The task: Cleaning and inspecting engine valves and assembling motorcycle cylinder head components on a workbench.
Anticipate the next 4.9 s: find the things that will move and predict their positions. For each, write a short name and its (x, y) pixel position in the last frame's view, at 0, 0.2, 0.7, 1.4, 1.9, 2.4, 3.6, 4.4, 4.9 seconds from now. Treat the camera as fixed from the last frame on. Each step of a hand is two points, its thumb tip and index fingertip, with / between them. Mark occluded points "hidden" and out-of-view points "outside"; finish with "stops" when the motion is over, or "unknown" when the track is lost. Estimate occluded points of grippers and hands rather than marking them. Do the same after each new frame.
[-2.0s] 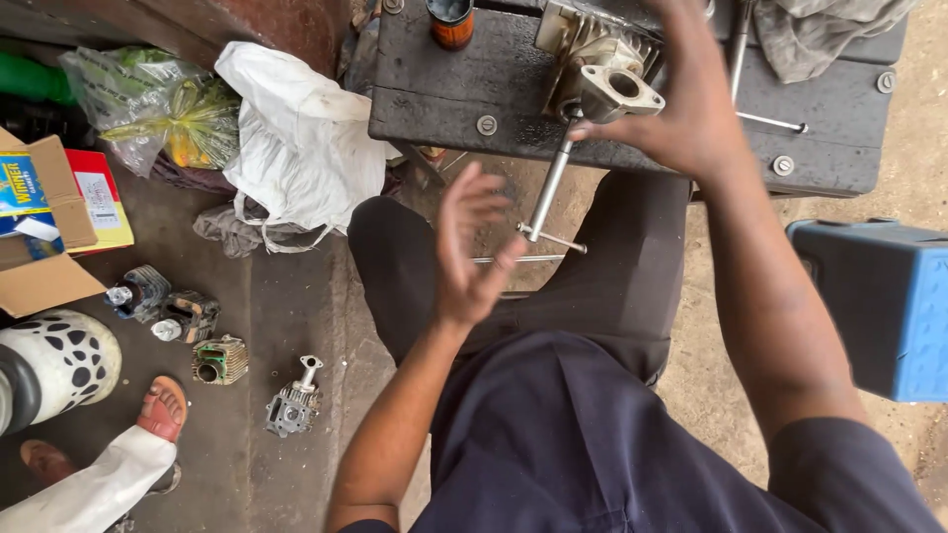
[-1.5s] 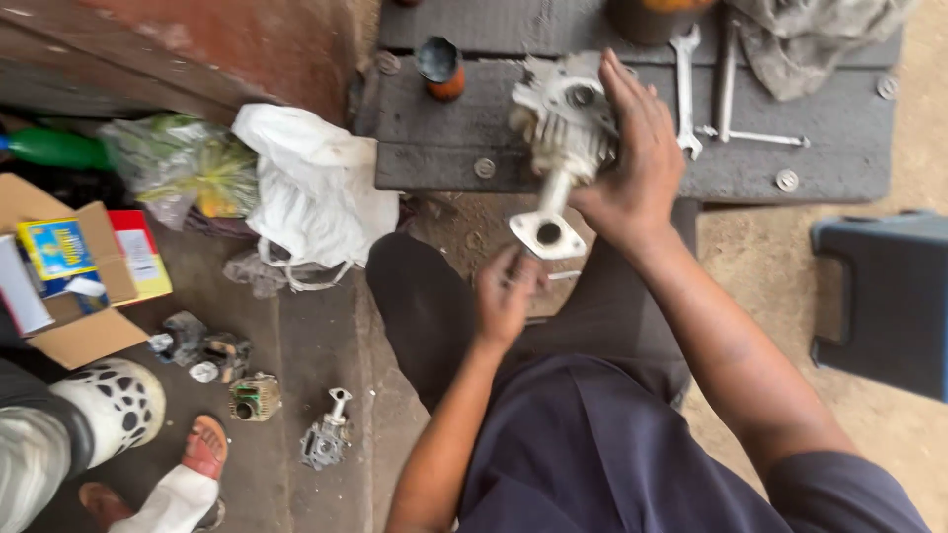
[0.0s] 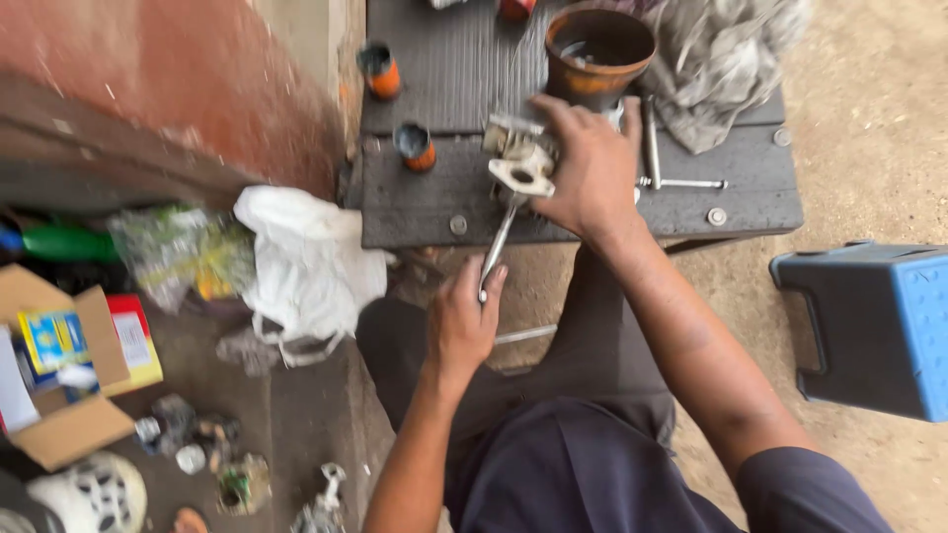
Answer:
T-handle socket wrench: (496, 249) (499, 238) (494, 235) (496, 249) (501, 237) (494, 256) (497, 246) (496, 238) (480, 261)
left hand: (501, 269)/(500, 264) (503, 264)/(492, 261) (501, 263)/(491, 254) (505, 266)/(495, 260) (505, 265)/(489, 253) (485, 273)/(505, 279) (516, 323)/(499, 289) (516, 339)/(513, 319) (601, 391)/(601, 353)
right hand: (518, 173)/(544, 90) (515, 171)/(529, 101) (513, 173)/(536, 94) (503, 174)/(520, 94) (497, 175)/(529, 115) (499, 185)/(533, 117) (508, 161)/(545, 100) (507, 162)/(542, 100) (509, 154)/(530, 128)

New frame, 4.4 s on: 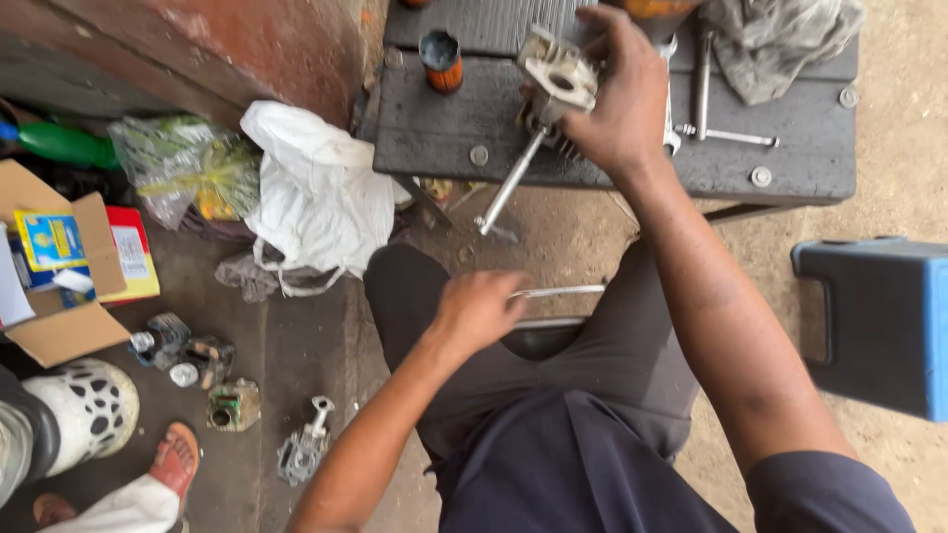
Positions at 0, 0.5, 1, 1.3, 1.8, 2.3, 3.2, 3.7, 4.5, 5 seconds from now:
left hand: (519, 293)/(517, 273) (611, 338)/(617, 297) (580, 239)/(583, 231) (427, 234)/(431, 228) (497, 277)/(492, 235) (485, 241)/(467, 179) (513, 270)/(518, 244) (497, 268)/(502, 228) (483, 247)/(484, 217) (498, 273)/(503, 248)
right hand: (535, 91)/(584, 20) (538, 83)/(565, 56) unknown

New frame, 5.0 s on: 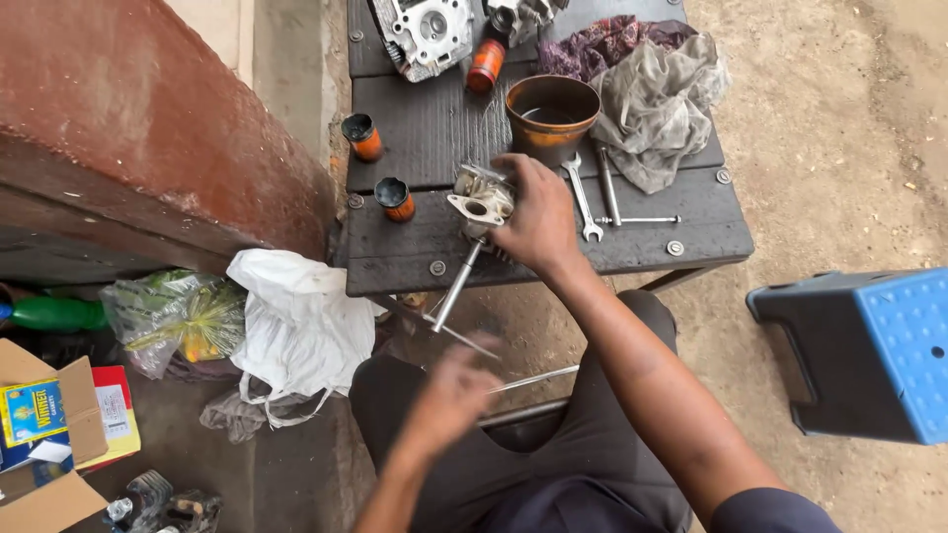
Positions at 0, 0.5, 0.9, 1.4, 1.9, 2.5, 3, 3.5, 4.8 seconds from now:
left hand: (465, 362)/(467, 339) (457, 354)/(456, 338) (441, 335)/(445, 298) (435, 330)/(433, 290) (454, 344)/(445, 315) (430, 323)/(426, 292) (479, 361)/(475, 308) (437, 339)/(427, 298) (461, 360)/(448, 323)

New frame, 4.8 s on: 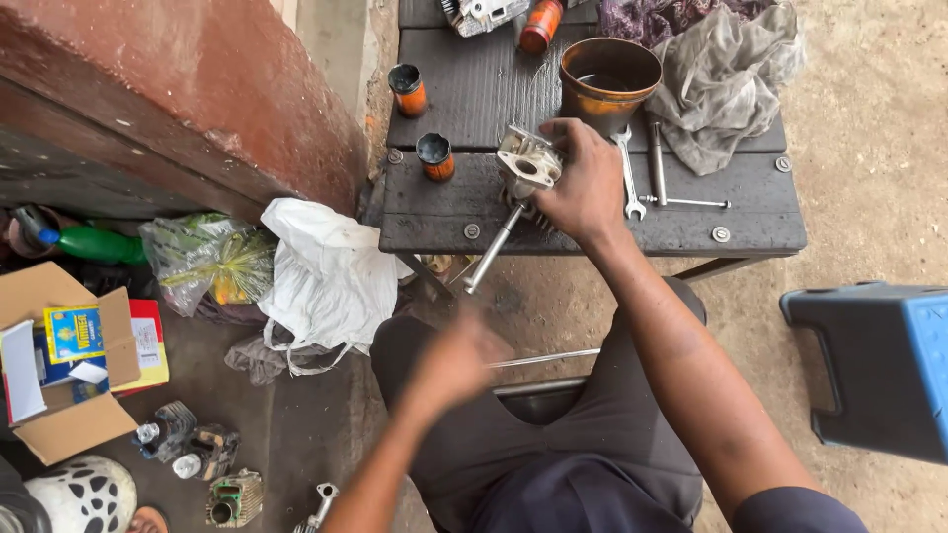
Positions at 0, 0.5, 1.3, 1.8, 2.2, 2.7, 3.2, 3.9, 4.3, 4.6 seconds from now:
left hand: (487, 329)/(477, 291) (517, 349)/(498, 279) (479, 318)/(456, 283) (509, 344)/(491, 283) (471, 305)/(460, 290) (520, 352)/(509, 355) (463, 301)/(459, 273) (472, 303)/(469, 280) (484, 329)/(476, 312) (463, 304)/(463, 302)
right hand: (524, 174)/(548, 131) (521, 172)/(548, 132) (527, 177)/(548, 137) (516, 184)/(547, 138) (516, 190)/(551, 123) (518, 186)/(550, 123) (523, 191)/(548, 130) (512, 190)/(561, 115) (515, 187)/(556, 124) (523, 184)/(555, 126)

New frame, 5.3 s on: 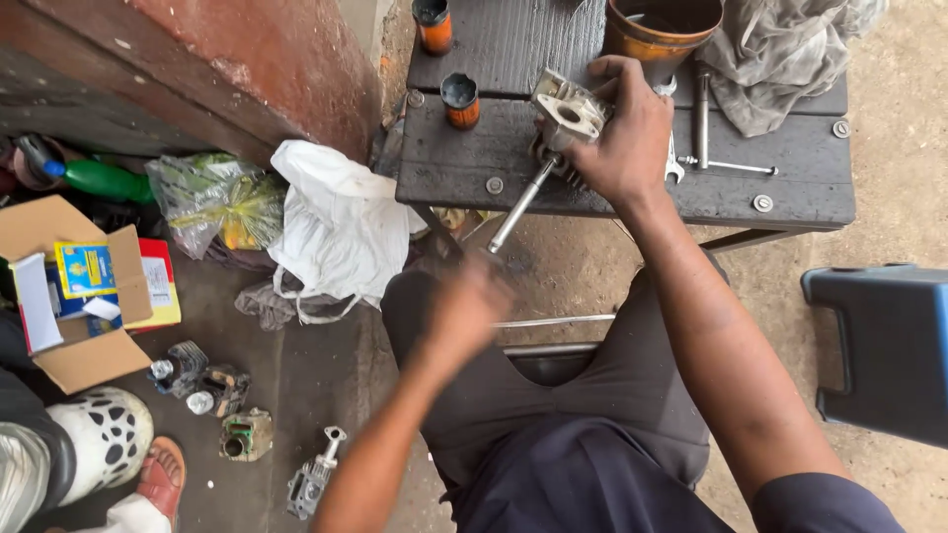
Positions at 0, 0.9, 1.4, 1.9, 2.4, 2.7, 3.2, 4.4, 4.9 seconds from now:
finned cylinder head with intake pipe: (569, 121) (562, 119) (561, 115) (561, 119) (555, 112) (553, 108) (557, 116) stops
left hand: (506, 277)/(498, 245) (495, 266)/(482, 219) (535, 309)/(520, 261) (476, 254)/(468, 260) (534, 309)/(537, 267) (533, 307)/(538, 278) (465, 244)/(461, 215) (528, 310)/(538, 263) (477, 263)/(469, 232)
right hand: (545, 117)/(596, 74) (542, 119)/(589, 71) (549, 124)/(589, 68) (545, 130)/(589, 69) (537, 121)/(584, 50) (541, 119)/(582, 55) (538, 123)/(587, 67) (543, 125)/(583, 74) (545, 125)/(588, 75)

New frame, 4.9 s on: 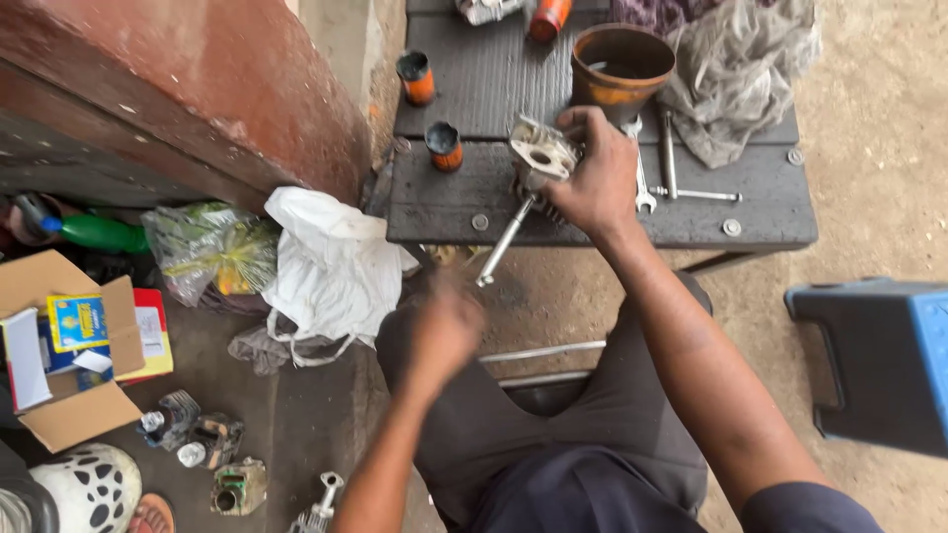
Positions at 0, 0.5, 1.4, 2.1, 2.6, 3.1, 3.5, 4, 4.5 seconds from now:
left hand: (469, 293)/(460, 264) (502, 319)/(507, 307) (500, 323)/(496, 280) (497, 312)/(487, 280) (480, 303)/(471, 278) (507, 317)/(514, 288) (510, 317)/(512, 305) (483, 299)/(484, 268) (526, 333)/(515, 302)
right hand: (528, 165)/(566, 122) (528, 165)/(568, 121) (529, 164)/(565, 118) (533, 163)/(567, 113) (528, 161)/(565, 111) (530, 164)/(565, 116) (529, 172)/(570, 91) (530, 162)/(561, 113) (530, 163)/(563, 118)

